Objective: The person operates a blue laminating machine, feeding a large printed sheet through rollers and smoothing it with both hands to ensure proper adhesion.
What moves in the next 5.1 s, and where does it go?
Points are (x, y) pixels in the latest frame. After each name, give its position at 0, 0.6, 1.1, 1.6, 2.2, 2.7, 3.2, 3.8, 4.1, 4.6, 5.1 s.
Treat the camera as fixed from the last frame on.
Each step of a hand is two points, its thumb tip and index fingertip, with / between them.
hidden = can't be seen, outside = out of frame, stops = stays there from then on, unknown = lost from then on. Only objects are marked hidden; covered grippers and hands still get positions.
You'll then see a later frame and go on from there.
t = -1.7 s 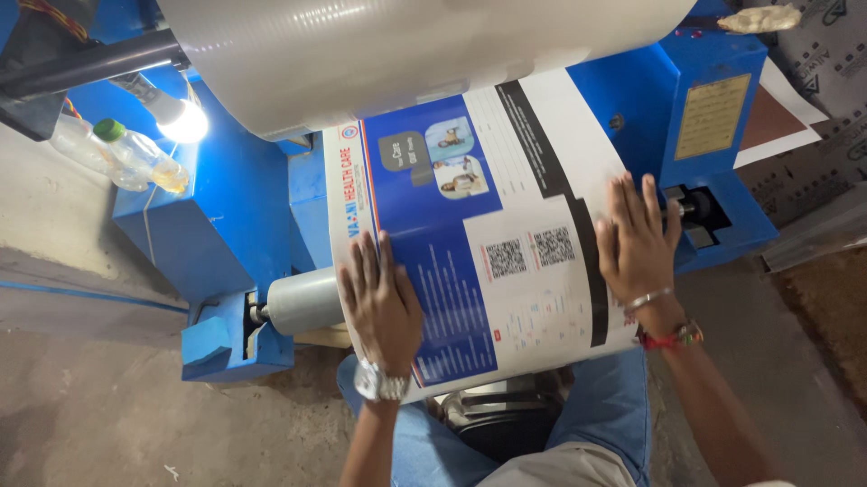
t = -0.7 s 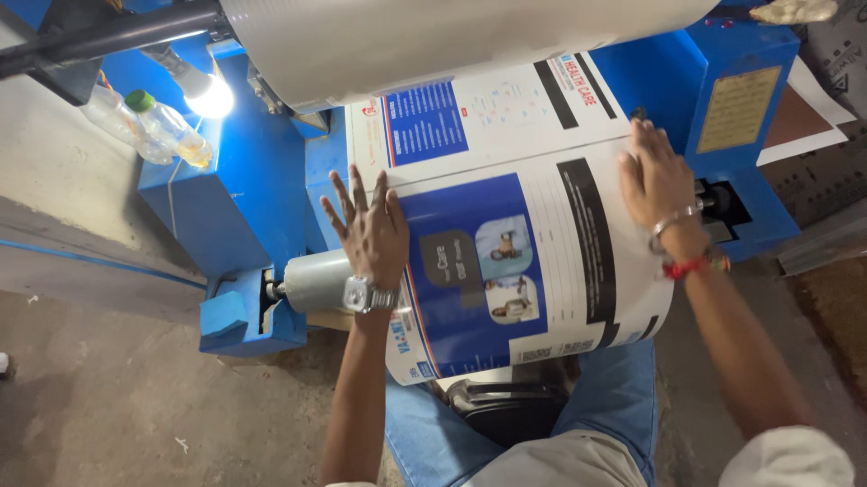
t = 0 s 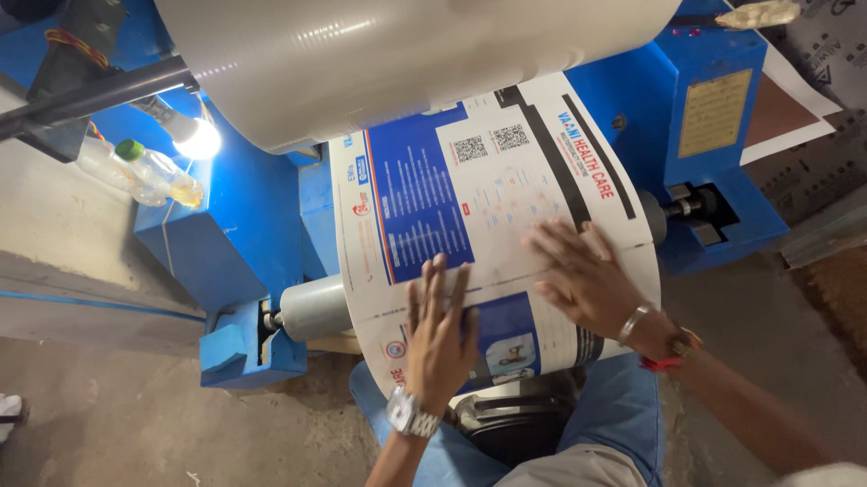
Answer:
left hand: (471, 310)/(456, 269) (400, 169)/(394, 147) (396, 264)/(383, 232) (469, 296)/(453, 255) (410, 159)/(403, 145) (426, 238)/(406, 210) (558, 287)/(552, 238) (430, 170)/(421, 145) (400, 205)/(385, 180) (418, 290)/(399, 255) (525, 266)/(519, 222)
right hand: (539, 287)/(532, 239) (514, 152)/(524, 115) (589, 245)/(605, 198) (473, 313)/(454, 264) (533, 145)/(540, 111) (581, 215)/(592, 170) (487, 296)/(475, 238) (545, 125)/(550, 96) (597, 148)/(600, 115) (632, 225)/(638, 183) (511, 267)/(492, 219)

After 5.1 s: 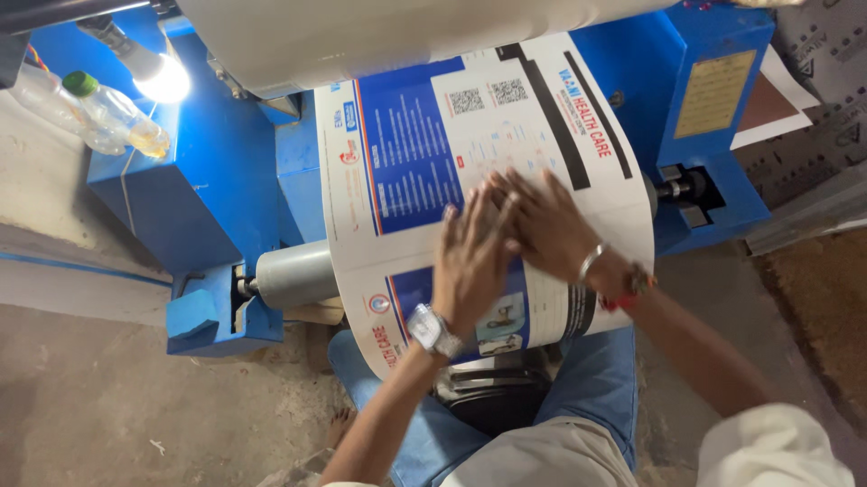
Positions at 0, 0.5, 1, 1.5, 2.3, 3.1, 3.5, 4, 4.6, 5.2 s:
left hand: (516, 241)/(513, 197) (386, 191)/(378, 165) (476, 240)/(475, 197) (396, 154)/(394, 127) (509, 348)/(482, 302) (388, 203)/(369, 176) (447, 278)/(421, 238) (444, 172)/(438, 142) (428, 254)/(402, 216) (430, 159)/(426, 131)
right hand: (500, 242)/(484, 192) (597, 146)/(607, 110) (499, 253)/(488, 212) (526, 136)/(528, 104) (483, 300)/(472, 249) (572, 169)/(580, 129) (543, 271)/(542, 221) (478, 183)/(469, 146) (576, 233)/(591, 186) (472, 172)/(475, 130)

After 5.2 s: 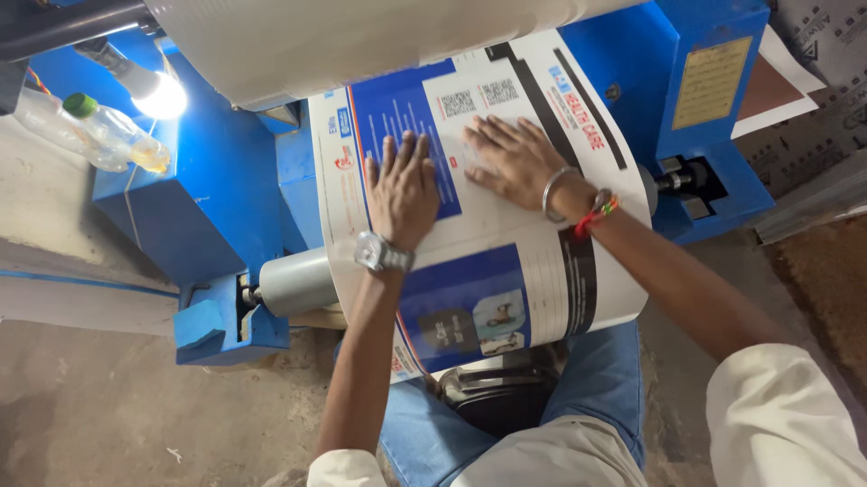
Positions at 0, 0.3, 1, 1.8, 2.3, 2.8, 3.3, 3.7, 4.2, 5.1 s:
left hand: (427, 161)/(422, 134) (388, 167)/(376, 146) (491, 301)/(483, 258) (407, 185)/(391, 158) (462, 274)/(439, 232) (439, 150)/(430, 126) (413, 204)/(400, 175) (464, 290)/(448, 246) (427, 150)/(417, 122) (459, 276)/(449, 240)
right hand: (470, 172)/(471, 130) (544, 132)/(553, 95) (532, 296)/(533, 248) (572, 130)/(588, 94) (572, 254)/(572, 202) (496, 140)/(490, 112) (601, 192)/(607, 154) (540, 275)/(546, 221) (478, 157)/(465, 127) (533, 273)/(533, 234)

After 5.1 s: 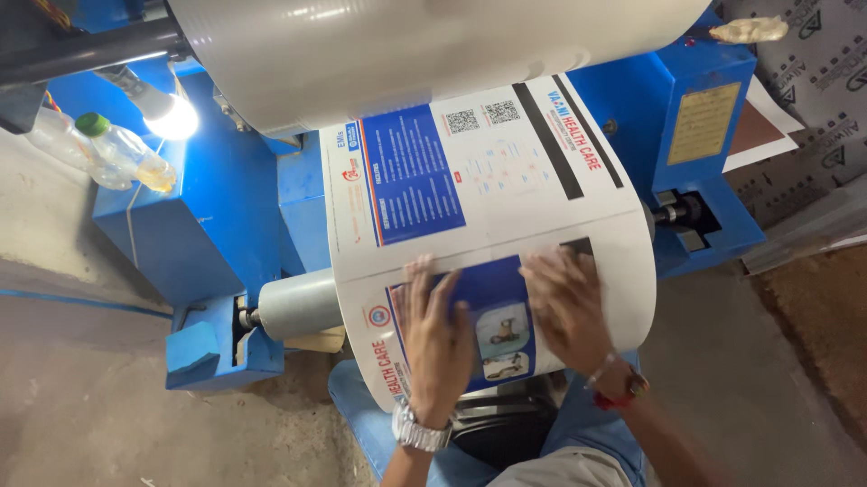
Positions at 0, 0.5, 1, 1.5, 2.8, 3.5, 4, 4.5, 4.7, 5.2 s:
left hand: (461, 302)/(452, 266) (424, 177)/(418, 154) (426, 250)/(416, 216) (482, 326)/(466, 282) (482, 305)/(475, 261) (395, 166)/(386, 144) (410, 236)/(399, 207) (511, 262)/(509, 217) (486, 226)/(484, 185) (384, 173)/(377, 151)
right hand: (533, 301)/(534, 262) (503, 163)/(496, 131) (581, 266)/(596, 223) (484, 310)/(473, 265) (493, 304)/(481, 256) (513, 125)/(522, 96) (565, 204)/(571, 167) (490, 269)/(475, 216) (478, 216)/(461, 177) (561, 144)/(576, 114)

